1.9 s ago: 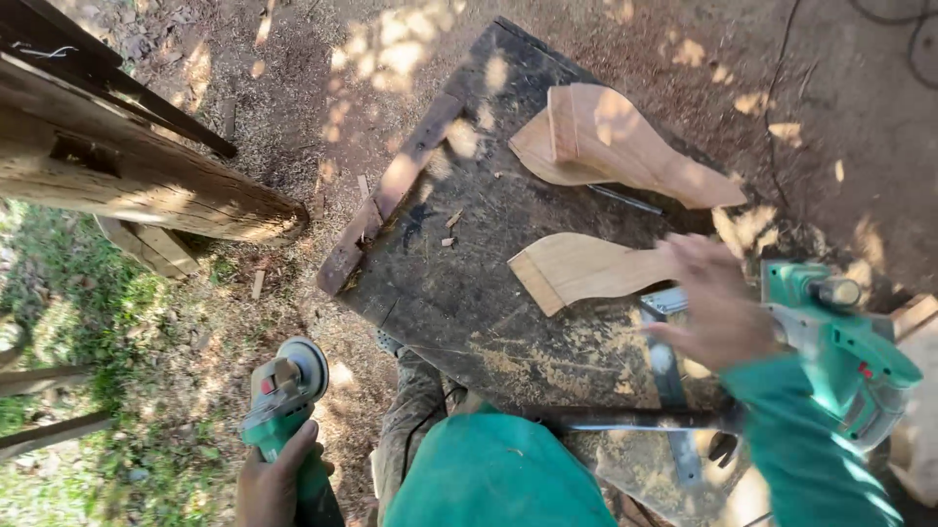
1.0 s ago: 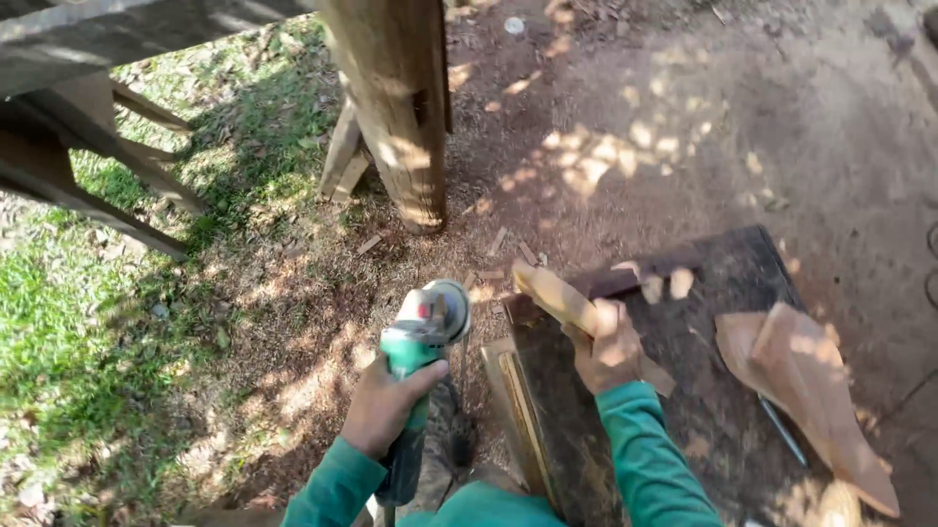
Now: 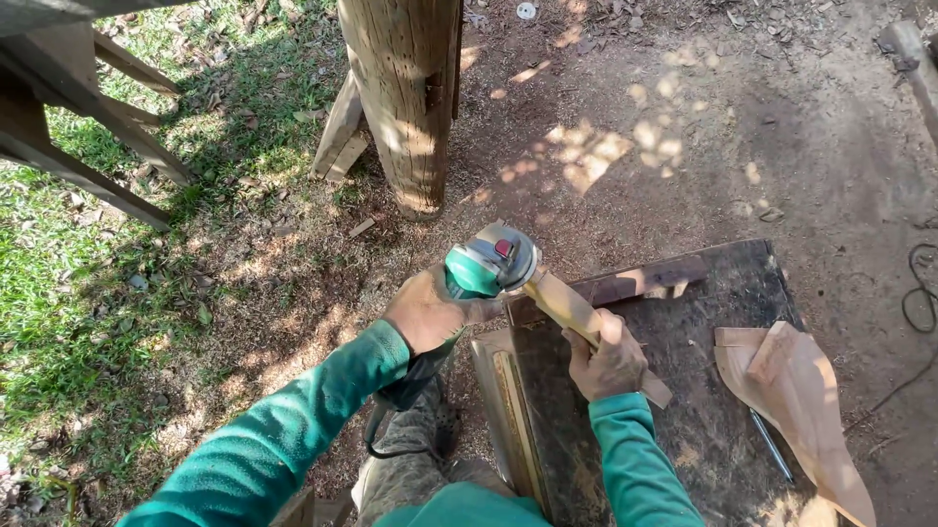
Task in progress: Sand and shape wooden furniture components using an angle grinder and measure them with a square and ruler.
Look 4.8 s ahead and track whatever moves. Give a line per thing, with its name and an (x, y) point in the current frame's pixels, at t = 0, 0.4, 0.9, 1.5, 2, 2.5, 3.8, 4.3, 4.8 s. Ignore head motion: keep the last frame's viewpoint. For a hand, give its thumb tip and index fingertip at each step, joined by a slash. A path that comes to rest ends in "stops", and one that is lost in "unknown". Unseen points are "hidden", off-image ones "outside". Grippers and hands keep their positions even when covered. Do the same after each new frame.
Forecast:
green angle grinder: (471, 277) (471, 280) (468, 277) (477, 279) (480, 280) (469, 274) (468, 280) (439, 269) (400, 323)
light curved wooden furniture leg: (583, 321) (582, 320) (580, 319) (580, 320) (579, 321) (576, 320) (583, 320) (584, 312) (592, 291)
left hand: (517, 314)/(480, 291) (511, 308)/(482, 284) (505, 307)/(466, 288) (518, 314)/(476, 288) (516, 315)/(467, 292) (510, 305)/(471, 287) (514, 314)/(468, 292) (491, 286)/(456, 272) (452, 331)/(420, 333)
right hand: (571, 326)/(596, 315) (567, 328)/(594, 314) (566, 327)/(593, 313) (567, 325)/(592, 313) (568, 323)/(591, 313) (566, 324)/(591, 312) (563, 326)/(591, 313) (563, 322)/(595, 306) (584, 305)/(602, 287)

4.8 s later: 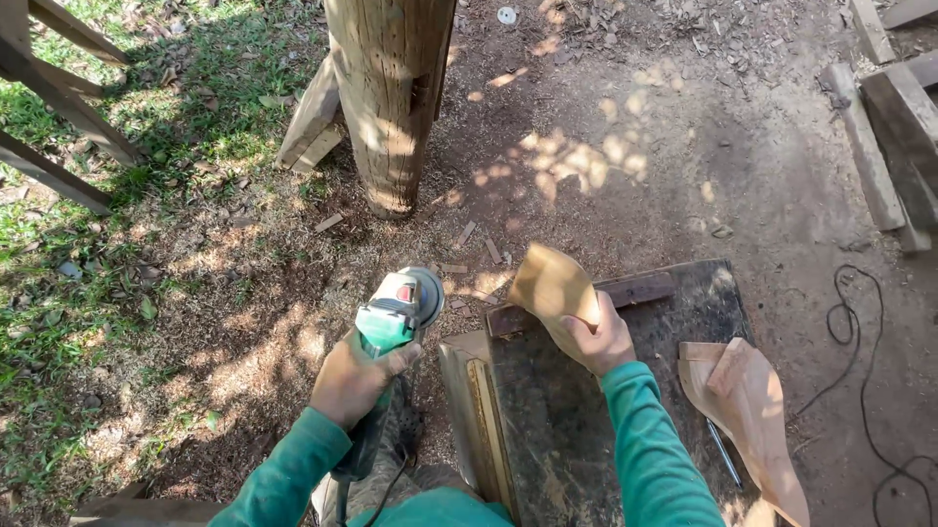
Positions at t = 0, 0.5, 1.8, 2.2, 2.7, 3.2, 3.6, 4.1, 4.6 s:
green angle grinder: (385, 329) (404, 337) (470, 346) (475, 349) (476, 348) (478, 337) (475, 351) (426, 338) (428, 383)
light curved wooden furniture leg: (564, 300) (562, 336) (558, 433) (557, 435) (561, 435) (560, 435) (562, 439) (539, 423) (541, 422)
left hand: (441, 340)/(405, 339) (453, 362)/(403, 352) (500, 380)/(453, 349) (505, 380)/(461, 347) (499, 384)/(459, 346) (505, 371)/(466, 340) (506, 387)/(462, 351) (471, 364)/(432, 344) (466, 407)/(423, 382)
right hand: (563, 316)/(581, 299) (522, 372)/(590, 315) (536, 409)/(543, 368) (535, 410)/(541, 370) (537, 413)/(541, 372) (536, 411)/(540, 370) (536, 415)/(539, 372) (509, 440)/(543, 375) (514, 438)/(543, 371)

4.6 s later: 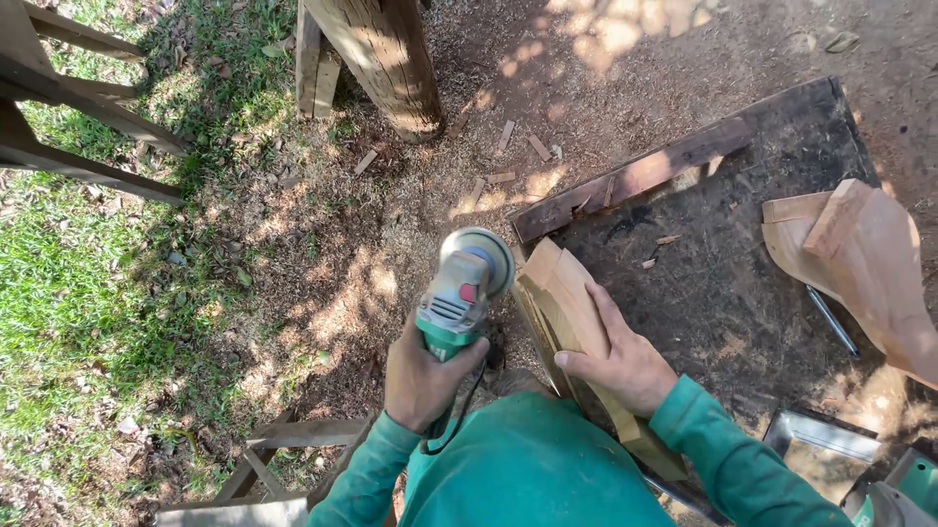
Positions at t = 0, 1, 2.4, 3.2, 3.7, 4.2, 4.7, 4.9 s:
green angle grinder: (451, 319) (485, 306) (487, 309) (487, 320) (471, 312) (413, 299) (390, 327) (412, 312)
light curved wooden furniture leg: (583, 337) (605, 349) (605, 348) (599, 352) (600, 348) (582, 319) (598, 278) (593, 277)
left hand: (492, 338)/(450, 318) (519, 334)/(476, 309) (518, 337)/(477, 311) (517, 350)/(474, 320) (509, 335)/(464, 312) (453, 322)/(423, 303) (424, 348)/(401, 324) (456, 332)/(422, 322)
right hand: (552, 359)/(582, 282) (566, 354)/(583, 283) (565, 351)/(583, 282) (559, 359)/(579, 283) (563, 362)/(581, 288) (565, 373)/(623, 278) (581, 308)/(630, 263) (581, 286)/(600, 266)

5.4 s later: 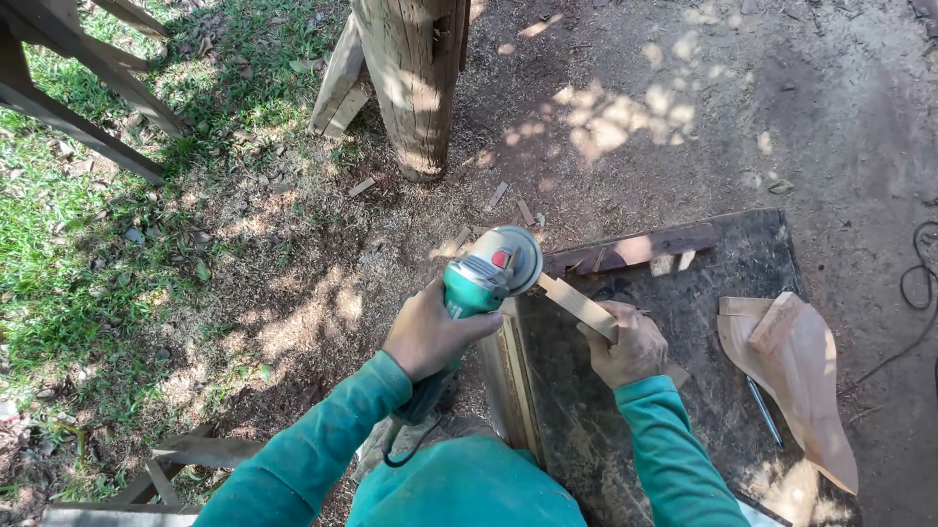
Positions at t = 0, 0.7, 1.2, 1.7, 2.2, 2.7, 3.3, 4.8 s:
green angle grinder: (473, 288) (481, 290) (488, 291) (478, 288) (487, 290) (428, 292) (501, 253) (485, 315)
light curved wooden furniture leg: (599, 319) (600, 318) (602, 318) (601, 317) (603, 319) (574, 299) (579, 299) (582, 302)
left hand: (511, 324)/(468, 305) (509, 328)/(467, 302) (516, 328)/(475, 304) (516, 322)/(471, 302) (515, 326)/(479, 303) (473, 311)/(425, 309) (519, 280)/(481, 261) (491, 350)/(456, 319)
right hand: (584, 324)/(602, 309) (584, 323)/(604, 310) (584, 321)/(606, 308) (585, 323)/(606, 310) (584, 321)/(605, 306) (568, 309)/(605, 283) (547, 322)/(602, 271) (549, 324)/(602, 275)

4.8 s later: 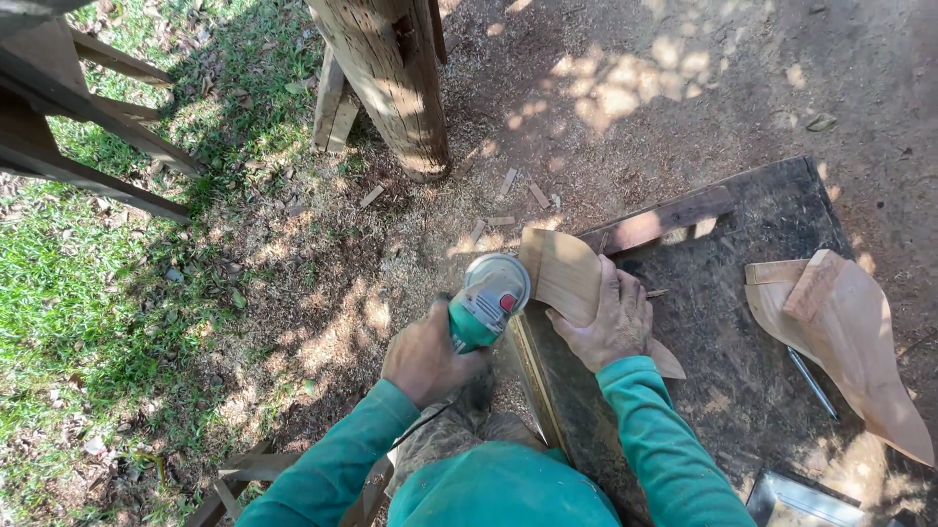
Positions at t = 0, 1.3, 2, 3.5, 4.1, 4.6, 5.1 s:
green angle grinder: (478, 318) (413, 326) (490, 269) (478, 285) (389, 350) (374, 375) (373, 373)
light curved wooden furniture leg: (582, 290) (560, 290) (573, 310) (571, 309) (573, 312) (599, 337) (618, 330)
left hand: (487, 354)/(451, 325) (438, 358)/(411, 326) (498, 307)/(465, 278) (486, 323)/(456, 289) (420, 377)/(389, 356) (405, 403)/(384, 393) (404, 401)/(382, 392)
right hand: (549, 317)/(600, 259) (583, 291)/(580, 261) (536, 339)/(568, 270) (538, 343)/(569, 270) (543, 355)/(592, 278) (578, 406)/(595, 303) (595, 390)/(614, 301)

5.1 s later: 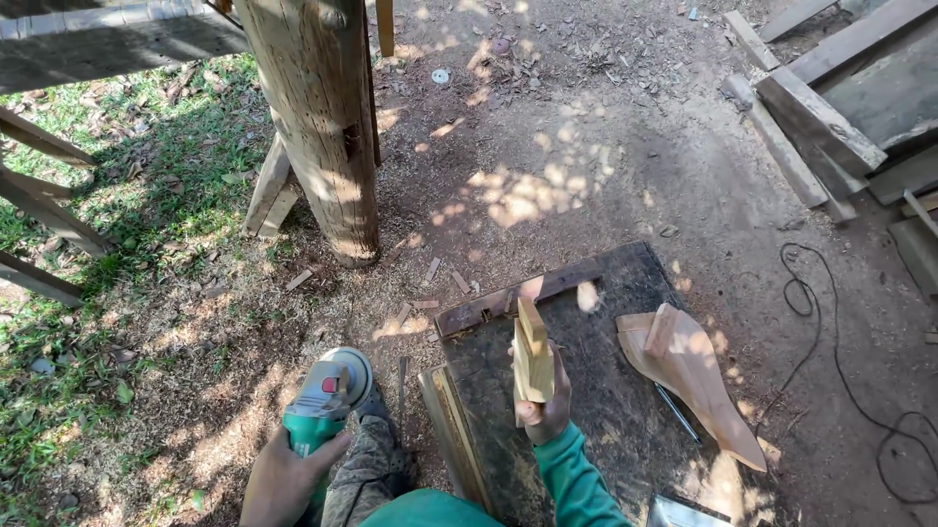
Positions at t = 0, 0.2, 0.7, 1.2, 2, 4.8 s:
green angle grinder: (315, 419) (318, 416) (323, 416) (339, 404) (424, 329) hidden
light curved wooden furniture leg: (533, 356) (537, 357) (542, 356) (522, 343) (506, 355) hidden
left hand: (346, 443)/(322, 440) (348, 440)/(325, 440) (353, 440)/(331, 437) (366, 430)/(349, 419) (448, 355)/(411, 333) unknown
right hand: (518, 404)/(529, 336) (523, 404)/(532, 337) (529, 401)/(532, 338) (499, 388)/(541, 327) (484, 387)/(497, 322) outside

